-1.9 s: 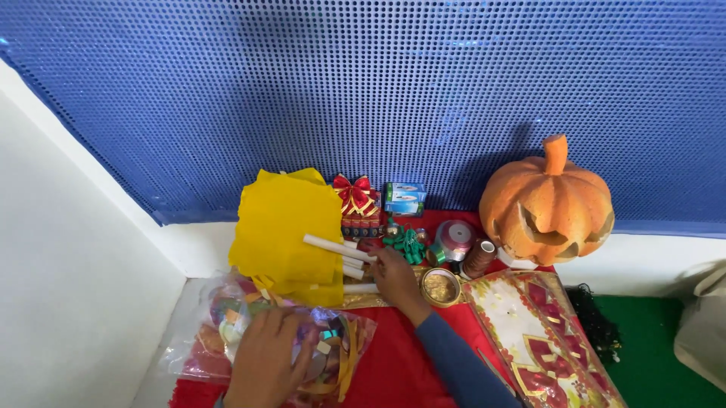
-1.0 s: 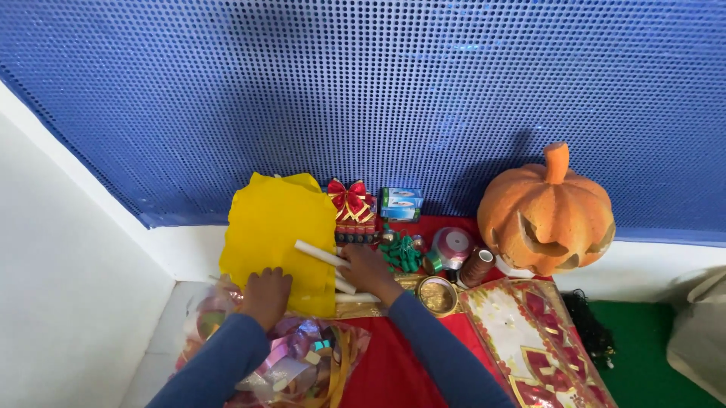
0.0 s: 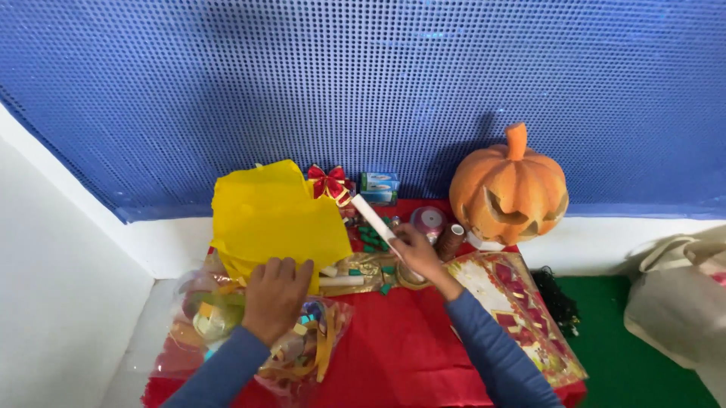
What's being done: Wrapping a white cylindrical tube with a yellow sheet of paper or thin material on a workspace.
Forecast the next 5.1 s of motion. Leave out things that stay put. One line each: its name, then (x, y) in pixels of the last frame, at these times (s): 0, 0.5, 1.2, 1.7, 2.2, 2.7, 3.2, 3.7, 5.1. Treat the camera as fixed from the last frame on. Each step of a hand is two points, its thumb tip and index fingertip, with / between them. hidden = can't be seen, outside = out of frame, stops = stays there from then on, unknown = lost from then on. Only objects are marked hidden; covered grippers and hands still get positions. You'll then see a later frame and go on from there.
white cylindrical tube: (378, 224) (467, 286) (449, 278) (483, 245) (409, 325) (401, 343) (403, 357) (453, 331) (420, 347)
yellow wrapping sheet: (280, 230) (366, 322) (402, 343) (433, 320) (411, 311) (400, 312) (414, 329) (428, 349) (428, 318)
left hand: (299, 277)/(307, 265) (396, 367)/(394, 374) (418, 396)/(419, 405) (410, 394)/(411, 379) (387, 393)/(381, 367) (381, 396)/(365, 365) (385, 382)/(373, 362) (381, 360)/(393, 341) (409, 379)/(406, 335)
right hand: (392, 241)/(391, 235) (480, 306)/(481, 300) (445, 298)/(450, 294) (472, 259)/(480, 261) (424, 339)/(414, 321) (417, 354)/(406, 336) (412, 378)/(408, 357) (466, 357)/(460, 337) (439, 355)/(424, 337)

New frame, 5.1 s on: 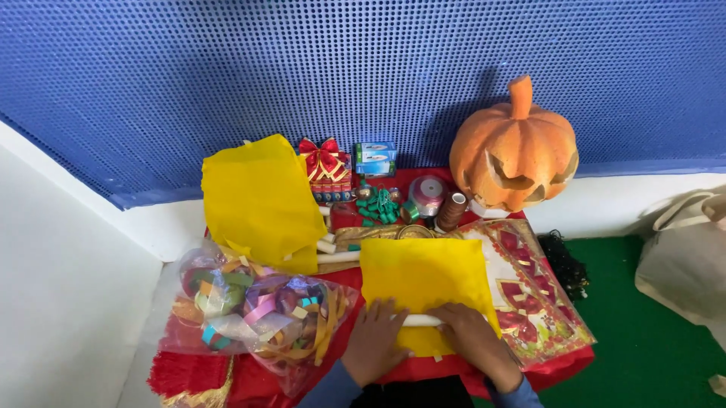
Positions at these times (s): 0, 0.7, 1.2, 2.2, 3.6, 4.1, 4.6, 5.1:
white cylindrical tube: (422, 321) (407, 308) (423, 307) (415, 305) stops
yellow wrapping sheet: (427, 292) (404, 275) stops
left hand: (411, 353)/(407, 309) (403, 340)/(388, 287) (415, 344)/(407, 309) (393, 341)/(395, 312) (375, 345)/(360, 315) (369, 339)/(353, 308) (372, 345)/(353, 313) (379, 338)/(357, 305)
right hand: (442, 328)/(426, 311) (438, 317)/(428, 292) (488, 347)/(490, 337) (491, 312)/(497, 309) (480, 311)/(466, 292) (479, 309)/(474, 285) stops

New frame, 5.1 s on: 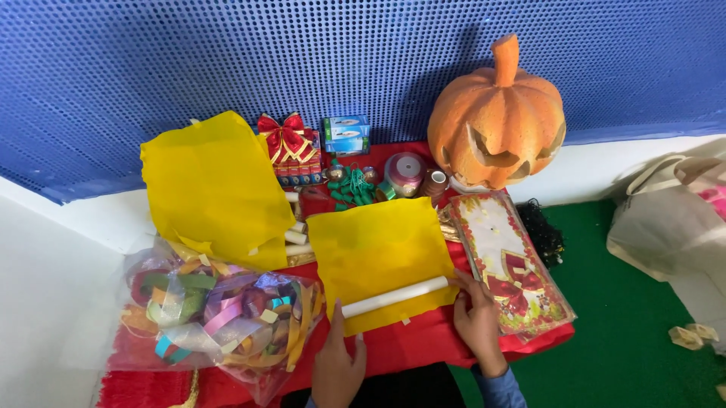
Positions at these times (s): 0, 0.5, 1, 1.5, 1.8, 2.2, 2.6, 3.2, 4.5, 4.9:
left hand: (360, 334)/(335, 299) (360, 335)/(335, 300) (359, 335)/(332, 300) (360, 329)/(328, 294) (361, 331)/(327, 293) (356, 332)/(353, 305) (365, 332)/(367, 309) (327, 314)/(329, 291) (357, 308)/(366, 293) (358, 305)/(366, 294)
right hand: (462, 296)/(457, 270) (463, 294)/(455, 272) (464, 296)/(453, 271) (463, 296)/(456, 269) (461, 295)/(455, 268) (467, 298)/(456, 286) (474, 300)/(464, 294) (427, 316)/(421, 305) stops

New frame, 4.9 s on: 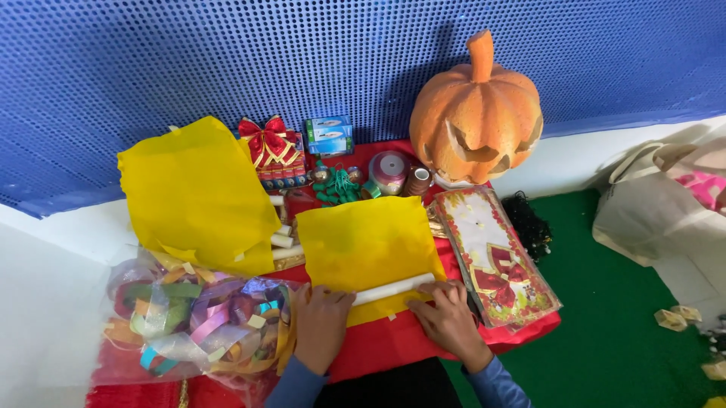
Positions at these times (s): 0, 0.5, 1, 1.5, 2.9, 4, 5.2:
left hand: (346, 305)/(354, 293) (349, 306)/(355, 291) (348, 306)/(355, 296) (358, 314)/(357, 299) (356, 304)/(355, 301) (357, 308)/(357, 307) (389, 308)/(375, 303)
right hand: (412, 308)/(409, 301) (413, 307)/(410, 302) (412, 303)/(411, 295) (410, 289)/(410, 288) (407, 297)/(408, 289) (394, 299)/(396, 298) (396, 300)/(398, 301)

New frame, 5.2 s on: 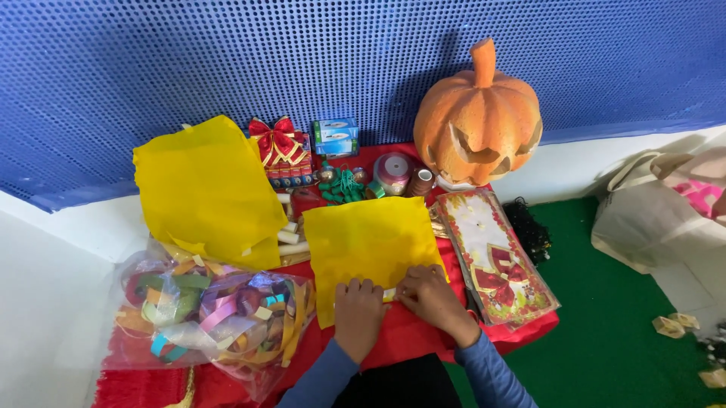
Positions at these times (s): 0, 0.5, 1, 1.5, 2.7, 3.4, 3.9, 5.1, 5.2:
left hand: (391, 304)/(377, 299) (382, 293)/(377, 296) (383, 291)/(380, 294) (384, 293)/(381, 293) (386, 296)/(384, 292) (384, 293)/(380, 291) (384, 287)/(376, 292) (364, 310)/(365, 290) (361, 308)/(362, 289)
right hand: (398, 295)/(400, 297) (399, 295)/(401, 297) (397, 300)/(393, 291) (394, 296)/(394, 293) (397, 285)/(394, 295) (401, 283)/(394, 278) (402, 297)/(402, 289) (402, 289)/(394, 277) (401, 289)/(393, 277)

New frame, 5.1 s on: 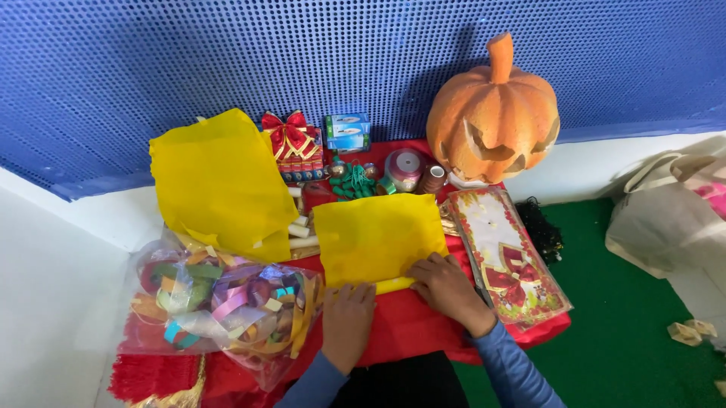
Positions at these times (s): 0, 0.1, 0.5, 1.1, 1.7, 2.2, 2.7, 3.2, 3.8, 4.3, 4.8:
yellow wrapping sheet: (380, 243) (380, 242) (381, 243) (385, 251) (385, 252) (387, 254) (387, 255) (387, 254) (388, 255) (389, 256) (390, 261)
left hand: (373, 305)/(374, 285) (370, 303)/(371, 284) (365, 296)/(370, 280) (361, 298)/(370, 287) (360, 297)/(364, 288) (355, 304)/(363, 289) (356, 301)/(360, 292) (356, 301)/(359, 290) (355, 302)/(355, 293) (356, 299)/(355, 296) (367, 315)/(355, 308)
right hand: (412, 285)/(404, 273) (411, 285)/(403, 273) (411, 281)/(402, 272) (420, 286)/(406, 281) (423, 285)/(416, 280) (424, 285)/(418, 281) (425, 285)/(419, 281) (426, 283)/(424, 280) (428, 284)/(434, 280) (428, 284)/(435, 278) (431, 304)/(435, 288)

